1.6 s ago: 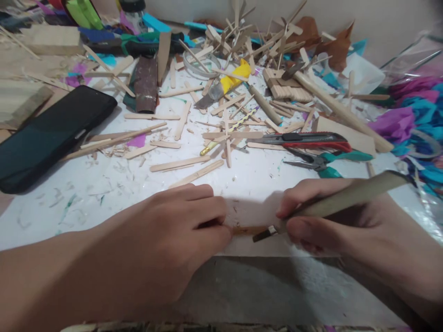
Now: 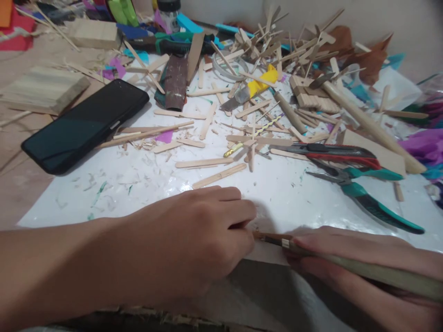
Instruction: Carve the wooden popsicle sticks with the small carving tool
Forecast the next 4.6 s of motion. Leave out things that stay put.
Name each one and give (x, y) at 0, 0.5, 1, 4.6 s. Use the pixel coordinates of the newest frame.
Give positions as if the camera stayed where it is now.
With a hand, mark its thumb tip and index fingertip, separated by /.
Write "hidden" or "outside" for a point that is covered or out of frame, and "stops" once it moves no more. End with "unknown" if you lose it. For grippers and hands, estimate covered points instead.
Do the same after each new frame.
wooden-handled carving tool: hidden (364, 258) (360, 235) (347, 266)
left hand: (233, 237)/(233, 259) (233, 235)/(236, 259) (238, 235)/(248, 255) (222, 247)/(212, 263)

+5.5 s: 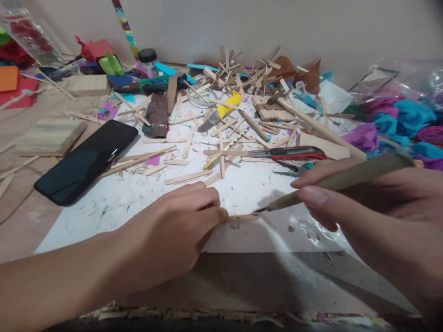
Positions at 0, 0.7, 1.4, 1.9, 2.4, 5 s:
wooden-handled carving tool: (332, 184) (297, 194) (285, 198) (283, 193) (281, 198) hidden
left hand: (210, 217)/(219, 232) (214, 216)/(226, 226) (211, 221)/(219, 236) (212, 219)/(215, 237) (214, 216)/(216, 236) (214, 206)/(215, 222)
right hand: (288, 186)/(297, 190) (251, 205)/(248, 216) (249, 208)/(248, 218) (248, 206)/(248, 210) (234, 208)/(241, 223) unknown

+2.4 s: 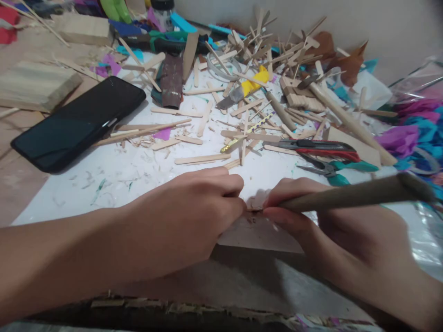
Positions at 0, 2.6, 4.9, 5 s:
wooden-handled carving tool: (339, 197) hidden hidden (308, 235)
left hand: (232, 207)/(230, 229) (234, 196)/(231, 213) (225, 194)/(222, 217) (225, 193)/(223, 217)

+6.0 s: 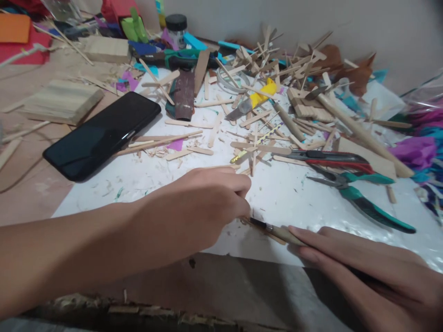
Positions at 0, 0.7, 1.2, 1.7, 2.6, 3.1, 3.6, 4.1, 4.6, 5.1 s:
wooden-handled carving tool: (320, 255) (328, 239) (331, 218) (323, 270) stops
wooden popsicle stick: (259, 228) (259, 227) (264, 228) (374, 151) (320, 139) (314, 153) (308, 174) (301, 165) (305, 201) (312, 142)
wooden popsicle stick: hidden hidden hidden hidden (376, 141) (332, 186) (304, 184) (307, 188) (309, 179) (341, 171)
left hand: (231, 209)/(228, 229) (224, 210)/(231, 230) (239, 214)/(235, 231) (359, 164)/(322, 178) (346, 171)/(289, 171) (293, 181)/(290, 186) (276, 189)/(290, 195) (278, 187)/(288, 192) (282, 181)/(282, 189) (323, 162)/(279, 173)
right hand: (310, 247)/(286, 237) (314, 241)/(299, 227) (323, 225)/(310, 209) (378, 148)/(347, 154) (405, 153)/(344, 162) (359, 201)/(304, 221) (323, 210)/(280, 214) (309, 221)/(292, 248) (313, 221)/(292, 249) (358, 214)/(330, 246)

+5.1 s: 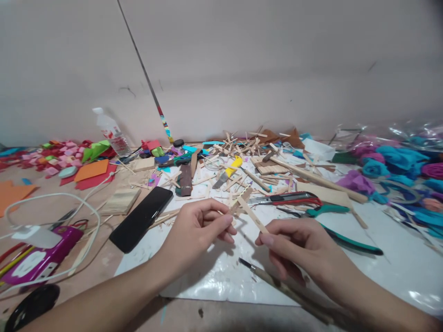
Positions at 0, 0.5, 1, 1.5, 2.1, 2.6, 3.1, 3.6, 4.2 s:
wooden popsicle stick: (237, 205) (246, 223) (213, 184) (215, 187) (218, 193) (215, 187) (218, 192) (229, 224) (211, 206)
wooden popsicle stick: (253, 217) (250, 232) (261, 207) (259, 183) (260, 184) (245, 219) hidden hidden (250, 214)
left hand: (239, 215)/(233, 223) (232, 232)/(237, 233) (209, 187)/(209, 194) (212, 188)/(206, 197) (218, 190)/(214, 191) (214, 187)/(211, 185) (212, 190)/(209, 190) (227, 231)/(235, 217) (212, 190)/(210, 191)
right hand: (253, 237)/(272, 266) (249, 244)/(268, 277) (261, 220)/(269, 240) (265, 198)/(270, 211) (273, 200)/(266, 192) (255, 235)/(241, 225) (258, 235)/(260, 245) (256, 237)/(234, 228) (263, 221)/(252, 217)

